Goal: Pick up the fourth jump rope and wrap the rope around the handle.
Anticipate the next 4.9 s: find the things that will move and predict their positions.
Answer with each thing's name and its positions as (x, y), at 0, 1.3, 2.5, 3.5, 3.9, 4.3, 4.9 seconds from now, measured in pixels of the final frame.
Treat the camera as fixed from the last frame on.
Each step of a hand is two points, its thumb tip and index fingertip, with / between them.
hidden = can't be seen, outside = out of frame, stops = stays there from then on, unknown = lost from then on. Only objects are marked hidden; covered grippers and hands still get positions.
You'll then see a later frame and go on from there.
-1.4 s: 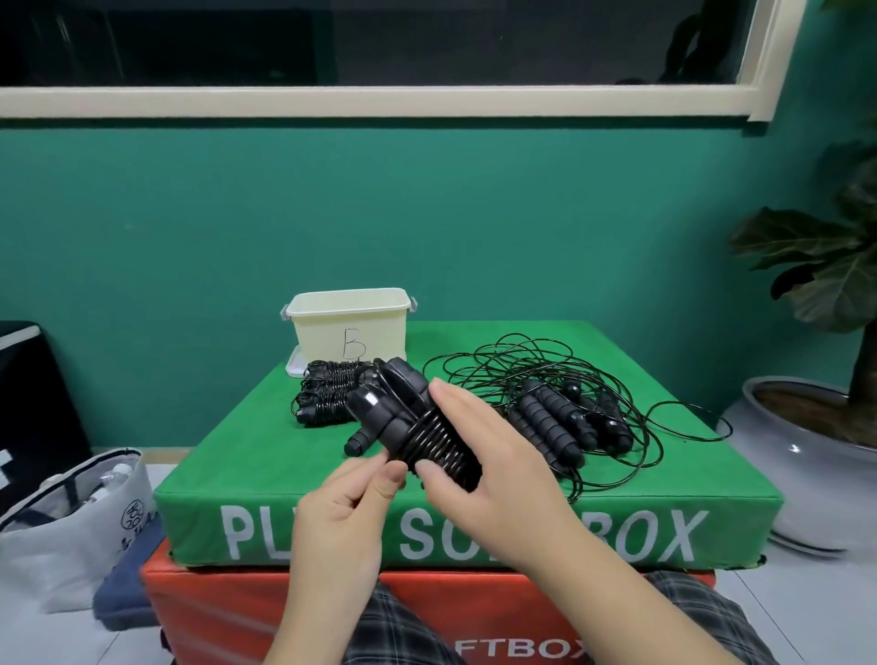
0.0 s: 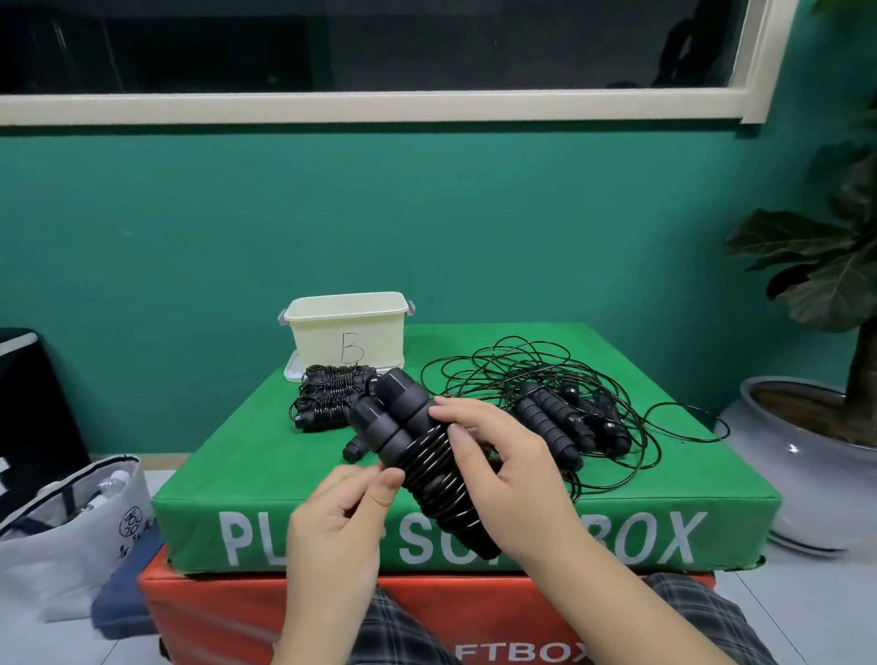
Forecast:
black jump rope with foam handles: (428, 463) (419, 464) (426, 478) (435, 466) (417, 510) (421, 497) (426, 516)
left hand: (399, 474)/(410, 495) (382, 460)/(396, 505) (388, 486)/(401, 465) (417, 476)/(404, 468) (403, 451)/(386, 437) (400, 465)/(410, 449) (440, 471)/(433, 453)
right hand: (451, 431)/(424, 407) (422, 452)/(405, 401) (414, 495)/(403, 408) (416, 497)/(421, 415) (404, 484)/(386, 423) (418, 445)/(413, 419) (454, 426)/(448, 399)

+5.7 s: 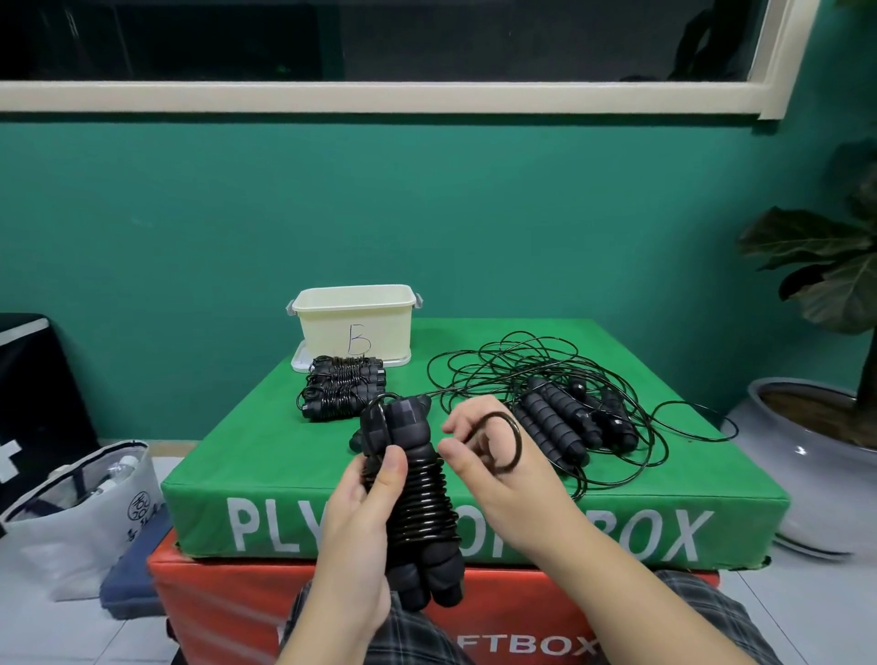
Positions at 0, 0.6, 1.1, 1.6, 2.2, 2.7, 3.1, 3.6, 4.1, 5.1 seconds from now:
black jump rope with foam handles: (415, 500) (425, 506) (423, 508) (411, 495) (405, 501) (411, 500) (415, 510) (410, 495) (425, 487) (464, 446)
left hand: (400, 452)/(414, 438) (418, 456)/(422, 437) (437, 451)/(401, 418) (440, 471)/(391, 420) (440, 471)/(378, 406) (434, 474)/(364, 394) (386, 434)/(390, 411) (354, 449)/(362, 427) (378, 443)/(375, 410) (435, 443)/(433, 413)
right hand: (435, 437)/(449, 441) (424, 436)/(425, 355) (422, 438)/(424, 406) (431, 437)/(445, 423) (435, 452)/(402, 420) (442, 442)/(423, 427) (438, 461)/(404, 454) (398, 482)/(418, 408) (407, 485)/(405, 407) (438, 449)/(462, 381)

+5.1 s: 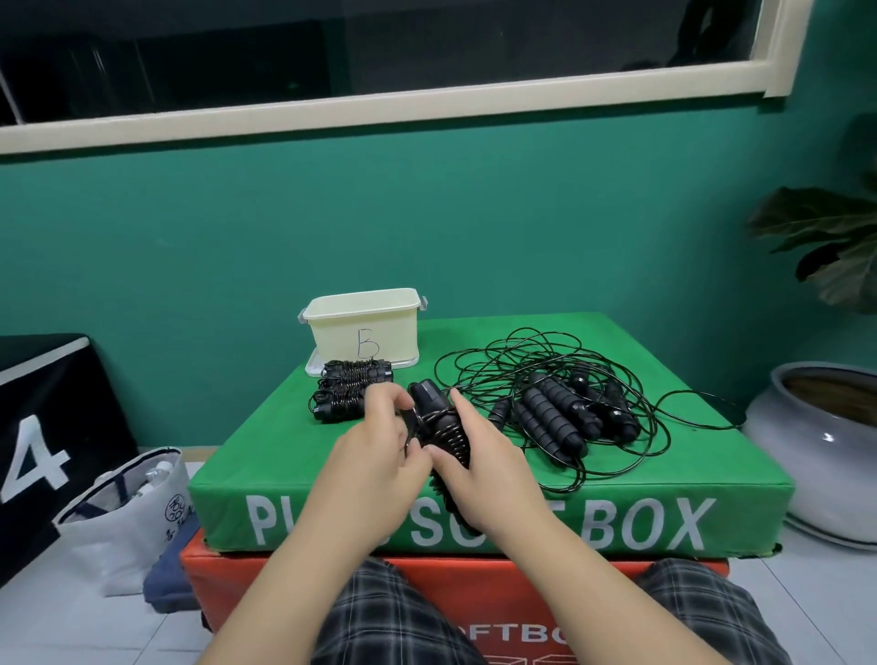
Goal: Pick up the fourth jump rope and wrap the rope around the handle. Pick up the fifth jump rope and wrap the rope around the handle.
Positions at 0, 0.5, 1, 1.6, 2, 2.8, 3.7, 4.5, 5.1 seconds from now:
black jump rope with foam handles: (441, 439) (446, 435) (411, 464) (326, 424) (353, 420) (350, 411) (339, 416) stops
black jump rope with foam handles: (404, 407) (404, 407) (404, 407) (404, 407) (404, 407) (404, 407) (419, 396) (413, 341) (429, 330)
left hand: (417, 436)/(410, 409) (402, 438)/(404, 433) (372, 439)/(385, 460) (288, 423)/(300, 426) (324, 413)/(326, 422) (376, 416)/(377, 403) (424, 419)/(407, 409) (421, 364)/(397, 336) (447, 362)/(424, 317)
right hand: (423, 443)/(446, 379) (433, 446)/(454, 405) (423, 448)/(424, 427) (410, 428)/(405, 416) (428, 431)/(421, 418) (441, 436)/(433, 425) (470, 418)/(462, 413) (507, 380)/(512, 392) (467, 346)/(468, 308)

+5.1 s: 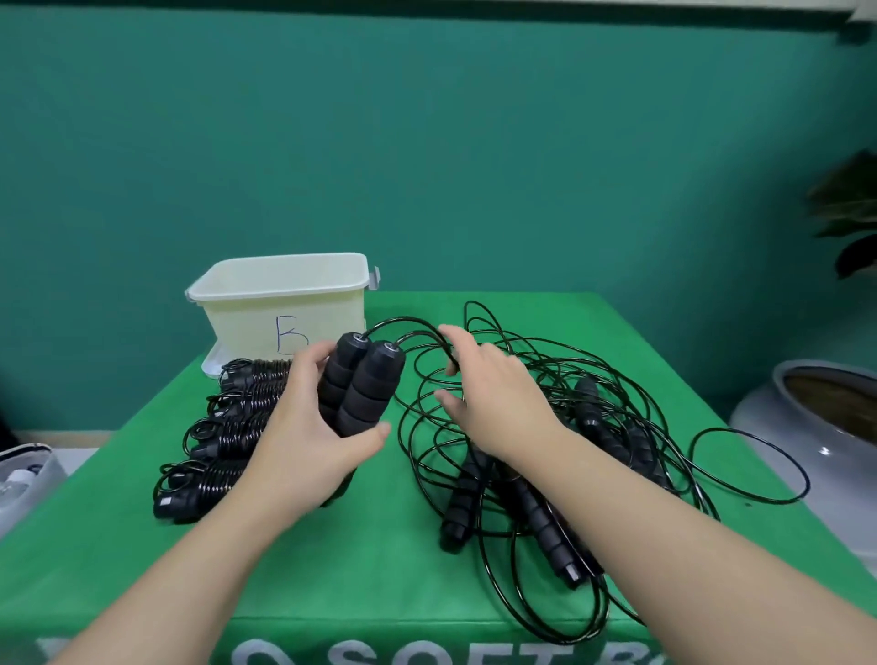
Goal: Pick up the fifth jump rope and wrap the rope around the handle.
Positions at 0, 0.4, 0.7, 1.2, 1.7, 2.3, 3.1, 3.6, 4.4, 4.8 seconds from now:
black jump rope with foam handles: (354, 404) (322, 385) (329, 413) (423, 545) (426, 614) outside outside (89, 639) outside outside
left hand: (396, 429)/(356, 345) (373, 399)/(323, 330) (387, 406)/(330, 354) (517, 529)/(448, 404) (619, 566)/(459, 432) unknown
right hand: (434, 382)/(438, 316) (531, 402)/(538, 394) (580, 368)/(604, 388) (564, 228)/(558, 279) (466, 522)/(436, 462) outside/(441, 550) (607, 356)/(597, 374) (586, 273)/(534, 260) (428, 549)/(384, 503) outside

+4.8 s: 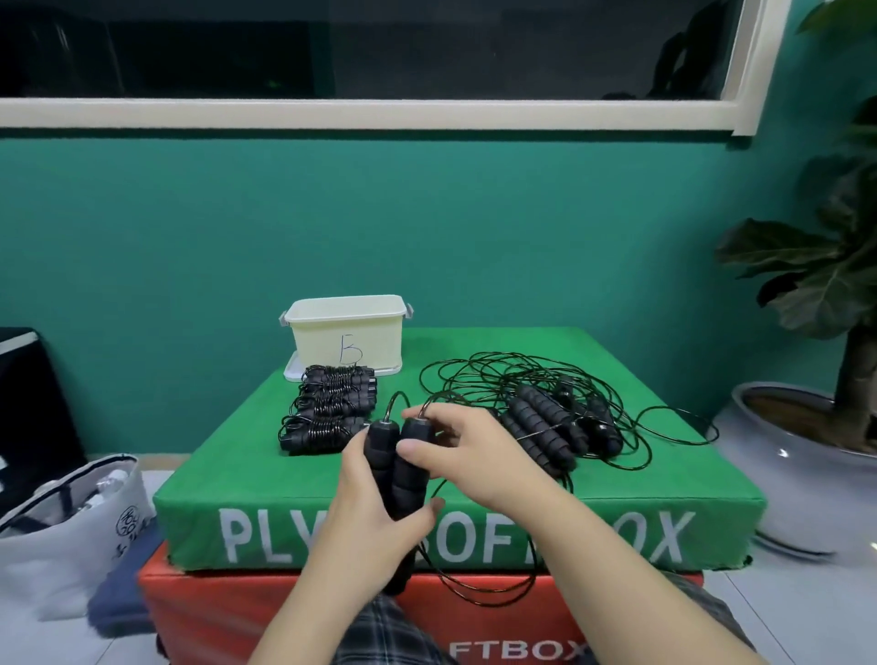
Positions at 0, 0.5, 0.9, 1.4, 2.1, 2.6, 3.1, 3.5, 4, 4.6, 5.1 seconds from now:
black jump rope with foam handles: (397, 487) (405, 508) (392, 500) (410, 449) (420, 463) (418, 462) (456, 450) (474, 429) (487, 414) (478, 435) (410, 543)
left hand: (447, 502)/(389, 421) (423, 478)/(399, 443) (396, 464)/(372, 430) (375, 442)/(385, 460) (373, 431)/(386, 439) (366, 436)/(379, 439) (351, 435)/(335, 497) (372, 450)/(388, 427) (434, 491)/(455, 455) (336, 468)/(321, 510) (334, 455)/(348, 483)
right hand: (394, 446)/(393, 419) (410, 463)/(411, 431) (393, 493)/(376, 419) (443, 483)/(436, 447) (469, 475)/(442, 426) (467, 479)/(434, 414) (506, 458)/(477, 417) (443, 461)/(461, 460) (439, 431)/(442, 437) (459, 477)/(461, 450) (452, 553)/(439, 505)

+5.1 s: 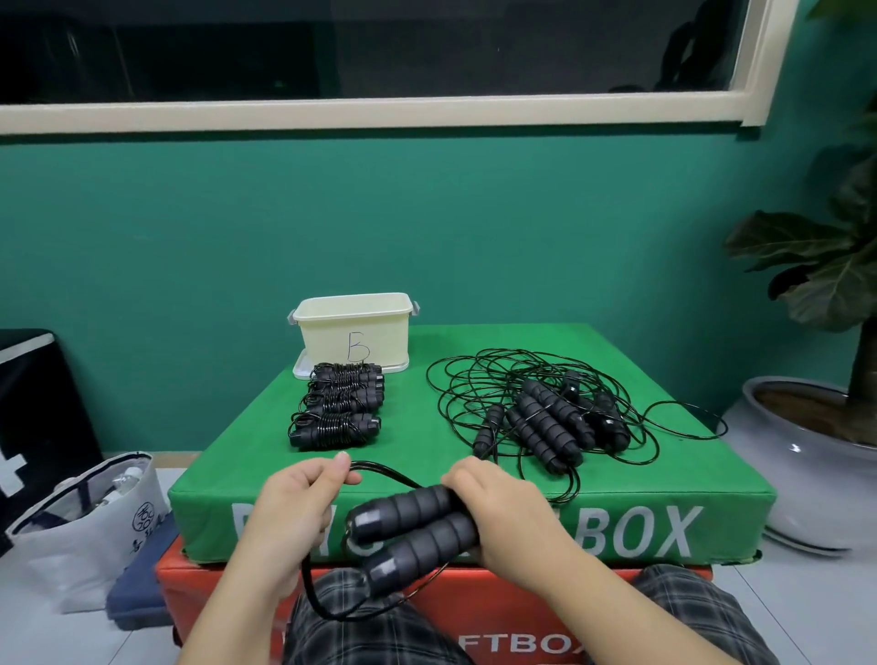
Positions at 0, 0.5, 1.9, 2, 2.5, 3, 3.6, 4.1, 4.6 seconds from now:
black jump rope with foam handles: (418, 535) (404, 510) (408, 415) (412, 412) (400, 410) (410, 398) (397, 406) (403, 407) (416, 406)
left hand: (343, 449)/(356, 476) (398, 466)/(403, 498) (411, 454)/(414, 484) (411, 440)/(426, 482) (411, 446)/(409, 465) (408, 452)/(413, 423) (406, 431)/(412, 460) (414, 443)/(423, 464) (405, 454)/(418, 435)
right hand: (459, 545)/(446, 498) (452, 570)/(437, 495) (414, 474)/(441, 445) (412, 459)/(430, 446) (431, 412)/(432, 402) (409, 455)/(425, 378) (431, 420)/(419, 398) (414, 459)/(423, 381) (428, 441)/(437, 382)

